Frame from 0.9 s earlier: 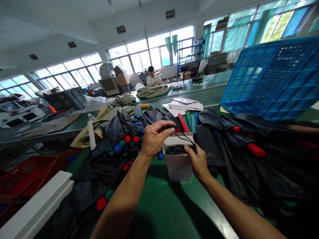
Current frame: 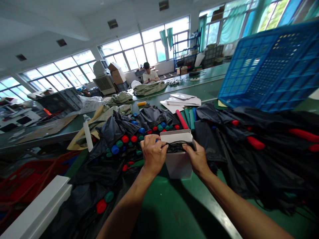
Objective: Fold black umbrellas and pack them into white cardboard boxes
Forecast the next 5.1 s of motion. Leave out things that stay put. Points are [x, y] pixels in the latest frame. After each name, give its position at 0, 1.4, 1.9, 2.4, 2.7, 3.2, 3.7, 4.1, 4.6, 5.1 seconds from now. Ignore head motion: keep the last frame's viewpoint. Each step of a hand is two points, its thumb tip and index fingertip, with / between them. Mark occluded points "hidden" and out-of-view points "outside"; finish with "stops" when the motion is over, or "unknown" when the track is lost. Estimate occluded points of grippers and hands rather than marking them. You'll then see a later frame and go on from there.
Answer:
white cardboard box: [178, 159] [177, 154] [177, 153] [178, 153] [177, 154] [178, 154] [177, 152] [177, 151] [176, 152] [177, 149]
folded black fabric sleeve with drawstring: [176, 147] [175, 147] [175, 147] [174, 145] [174, 145] [175, 146] [173, 144] [176, 142] [174, 139] hidden
right hand: [183, 145]/[182, 141] [182, 146]/[184, 145] [183, 147]/[184, 145] [183, 145]/[182, 142] [183, 144]/[182, 143] [183, 145]/[183, 144] [182, 143]/[182, 141] [182, 140]/[182, 138] [183, 136]/[178, 131] [190, 134]/[181, 134]

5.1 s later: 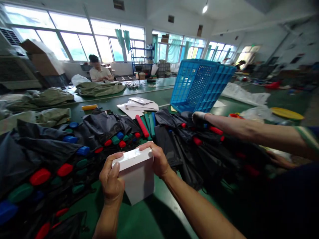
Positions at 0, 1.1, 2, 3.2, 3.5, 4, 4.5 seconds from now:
white cardboard box: [137, 175] [134, 176] [133, 168] [122, 161] [119, 160] [115, 163] [113, 163]
left hand: [116, 163]/[121, 156] [121, 160]/[125, 158] [128, 158]/[124, 158] unknown
right hand: [152, 150]/[142, 151] [141, 151]/[141, 147] [143, 150]/[141, 153] [143, 138]/[136, 138] [160, 149]/[158, 149] [152, 148]/[152, 152] [141, 155]/[152, 155]

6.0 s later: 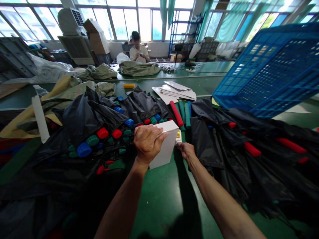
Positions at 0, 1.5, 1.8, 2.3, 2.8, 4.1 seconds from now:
white cardboard box: [163, 144] [159, 149] [158, 150] [156, 153] [175, 181] [173, 157]
left hand: [166, 134]/[163, 131] [161, 136]/[157, 130] [161, 137]/[156, 127] [161, 138]/[164, 128] [148, 152]/[150, 149] [173, 164]/[176, 161]
right hand: [180, 139]/[179, 140] [163, 134]/[169, 143] [159, 134]/[169, 141] [159, 134]/[169, 142] [164, 136]/[169, 140] [184, 158]/[191, 169]

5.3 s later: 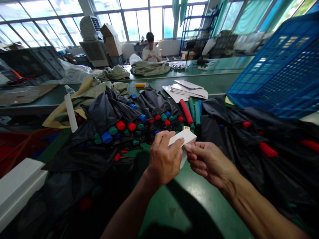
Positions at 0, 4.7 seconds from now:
white cardboard box: [181, 146] outside
left hand: [181, 150]/[184, 139] [71, 187]/[62, 182]
right hand: [185, 146]/[192, 154] [193, 160]/[195, 155]

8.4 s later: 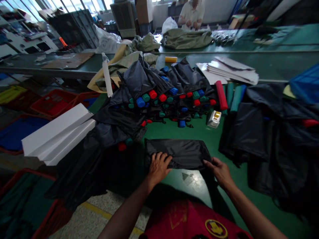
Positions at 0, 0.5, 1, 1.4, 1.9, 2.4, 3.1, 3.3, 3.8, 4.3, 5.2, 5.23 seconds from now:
black fabric umbrella sleeve: [177, 154] [176, 152] [179, 151] [176, 153] [176, 156] [172, 157] [175, 160] [177, 163] [174, 158] [172, 156] [176, 152] [176, 152]
left hand: [172, 170]/[172, 157] [176, 167]/[172, 149] [178, 166]/[171, 149] [172, 157]/[166, 146] [154, 144]/[145, 140] [149, 152]/[147, 155] [154, 142]/[155, 143] [154, 144]/[155, 146] [151, 143]/[149, 148] [149, 137]/[146, 135] [145, 146]/[144, 147] [145, 146]/[145, 147]
right hand: [204, 160]/[209, 165] [206, 156]/[214, 164] [207, 152]/[211, 158] [202, 152]/[206, 157] [202, 150]/[204, 155] [183, 145]/[184, 146] [192, 151]/[191, 149] [198, 149]/[200, 153] [202, 148]/[203, 151] [197, 150]/[196, 151] [210, 148]/[210, 152] [211, 148]/[211, 152]

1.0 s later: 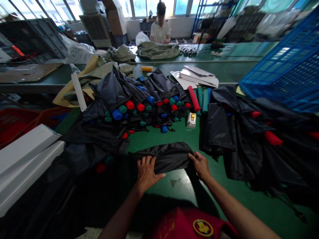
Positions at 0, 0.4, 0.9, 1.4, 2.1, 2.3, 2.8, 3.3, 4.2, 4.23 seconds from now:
black fabric umbrella sleeve: [163, 159] [160, 161] [162, 165] [158, 166] [161, 168] [163, 171] [159, 168] [157, 165] [159, 161] [159, 161]
left hand: [164, 175]/[156, 158] [157, 166]/[151, 156] [138, 157]/[129, 153] [133, 167]/[132, 170] [138, 153]/[139, 155] [138, 157]/[139, 158] [134, 157]/[132, 162] [131, 150]/[128, 148] [126, 161]/[126, 162] [126, 162]/[127, 163]
right hand: [189, 154]/[193, 159] [184, 154]/[189, 159] [184, 152]/[187, 157] [167, 151]/[168, 151] [176, 156]/[175, 153] [181, 153]/[183, 156] [183, 151]/[185, 154] [180, 154]/[179, 155] [190, 150]/[191, 153] [191, 150]/[191, 153]

